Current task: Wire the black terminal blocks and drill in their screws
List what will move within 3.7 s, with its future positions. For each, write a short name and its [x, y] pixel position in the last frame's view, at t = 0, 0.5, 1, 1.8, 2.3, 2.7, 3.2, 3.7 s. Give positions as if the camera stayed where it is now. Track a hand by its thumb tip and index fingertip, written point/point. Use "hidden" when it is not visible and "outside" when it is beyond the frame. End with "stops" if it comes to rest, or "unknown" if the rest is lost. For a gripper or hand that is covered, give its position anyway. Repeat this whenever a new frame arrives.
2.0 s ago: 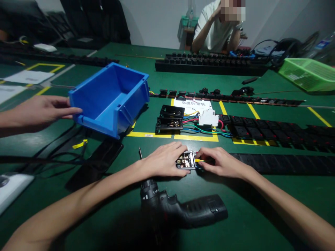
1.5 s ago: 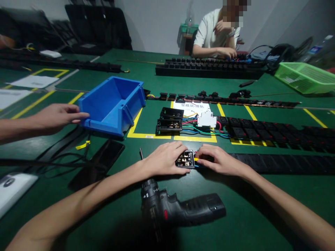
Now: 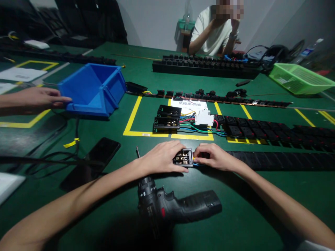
black terminal block: [181, 158] [178, 158] [177, 155] [173, 154] stops
red, yellow and blue wire leads: [196, 160] [195, 158] [194, 158] [193, 156] [191, 154] stops
left hand: [188, 172]/[186, 153] [179, 168]/[177, 151] [178, 165]/[177, 148] [168, 163]/[169, 145] stops
right hand: [195, 161]/[195, 160] [197, 161]/[195, 160] [193, 157]/[192, 158] [196, 156]/[195, 158] [193, 153]/[192, 155] [193, 153]/[190, 154] [193, 154]/[189, 153] [193, 151]/[191, 151]

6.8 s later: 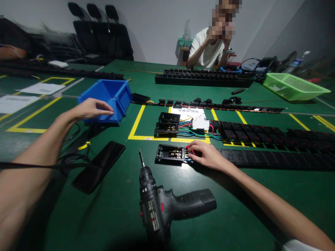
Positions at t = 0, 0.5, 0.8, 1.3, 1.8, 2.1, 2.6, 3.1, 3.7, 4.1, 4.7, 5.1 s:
black cordless drill: [168, 204] [168, 204] [168, 204] [168, 204] [168, 204] [168, 204] [168, 204] [168, 204] [168, 204] [168, 204] [166, 211] [191, 200]
right hand: [190, 155]/[188, 153] [189, 155]/[188, 153] [189, 155]/[188, 154] [190, 155]/[188, 155] [189, 156]/[188, 157] [188, 156]/[187, 157] [189, 156]/[187, 157] [189, 155]/[187, 152] [190, 153]/[188, 152] [179, 204]/[169, 180] [173, 224]/[155, 188] unknown

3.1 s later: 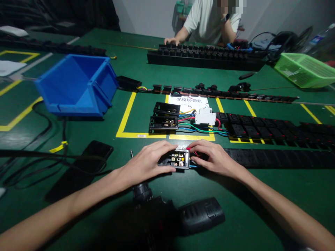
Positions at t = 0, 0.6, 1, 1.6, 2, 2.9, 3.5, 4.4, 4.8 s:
black cordless drill: [167, 218] [167, 218] [167, 218] [166, 226] [194, 212] [247, 187] [246, 189] [242, 186] [242, 187]
left hand: [175, 170]/[179, 147] [175, 170]/[180, 147] [174, 171]/[178, 147] [173, 172]/[177, 147] [169, 155]/[175, 144] [170, 152]/[174, 147] [171, 155]/[173, 149] stops
right hand: [193, 159]/[189, 155] [193, 156]/[191, 155] [183, 235]/[169, 200] [175, 248]/[151, 208] unknown

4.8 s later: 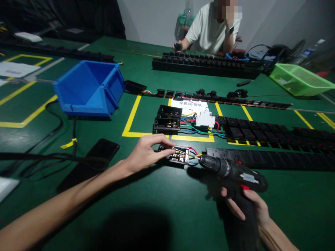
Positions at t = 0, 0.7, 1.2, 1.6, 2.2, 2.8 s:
black cordless drill: [239, 184] [239, 184] [244, 188] [256, 188] [293, 189] [269, 168]
left hand: [174, 152]/[174, 146] [173, 152]/[177, 150] [175, 153]/[177, 151] [180, 159]/[184, 155] [182, 169]/[187, 156] [181, 165]/[187, 155]

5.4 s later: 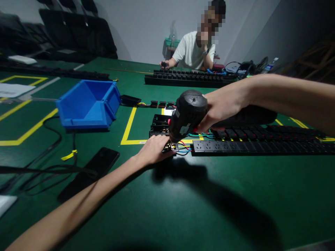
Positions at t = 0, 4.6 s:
black cordless drill: [196, 112] [213, 200]
right hand: [194, 134]/[200, 133] [214, 212]/[192, 185]

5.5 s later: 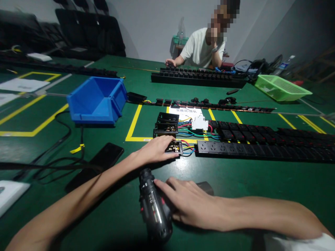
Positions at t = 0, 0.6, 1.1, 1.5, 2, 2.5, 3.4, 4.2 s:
black cordless drill: [166, 203] [155, 204] [159, 203] stops
right hand: [175, 212]/[155, 182] [160, 227]/[148, 182] [185, 142]/[181, 140] [183, 141]/[179, 142] [184, 141]/[186, 144] [184, 141]/[186, 141] [183, 144]/[183, 146] [184, 143]/[185, 147]

